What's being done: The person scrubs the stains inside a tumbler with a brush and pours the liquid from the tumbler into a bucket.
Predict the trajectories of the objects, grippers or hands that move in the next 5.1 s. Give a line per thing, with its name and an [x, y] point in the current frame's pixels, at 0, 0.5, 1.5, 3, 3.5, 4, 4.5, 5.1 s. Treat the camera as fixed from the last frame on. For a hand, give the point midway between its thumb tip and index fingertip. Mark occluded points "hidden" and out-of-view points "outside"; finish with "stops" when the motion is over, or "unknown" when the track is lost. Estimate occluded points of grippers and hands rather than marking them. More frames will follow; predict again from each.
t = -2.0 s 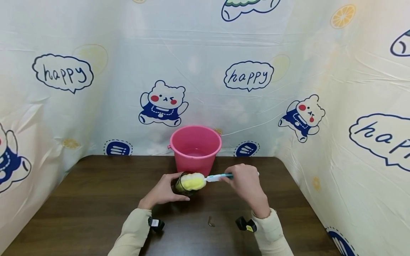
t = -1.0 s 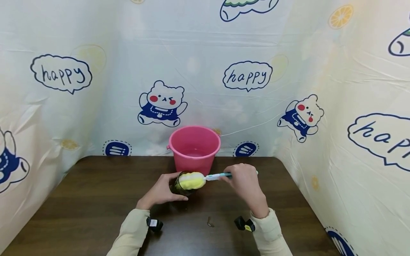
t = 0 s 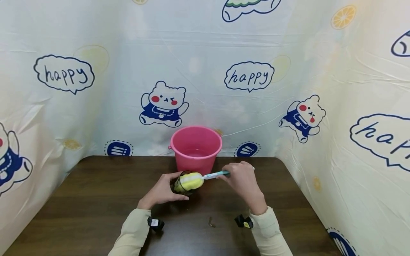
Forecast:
yellow sponge brush with blue handle: [206, 177] [204, 177] [207, 179] [210, 178] [210, 180] [208, 182] [206, 186] [209, 180]

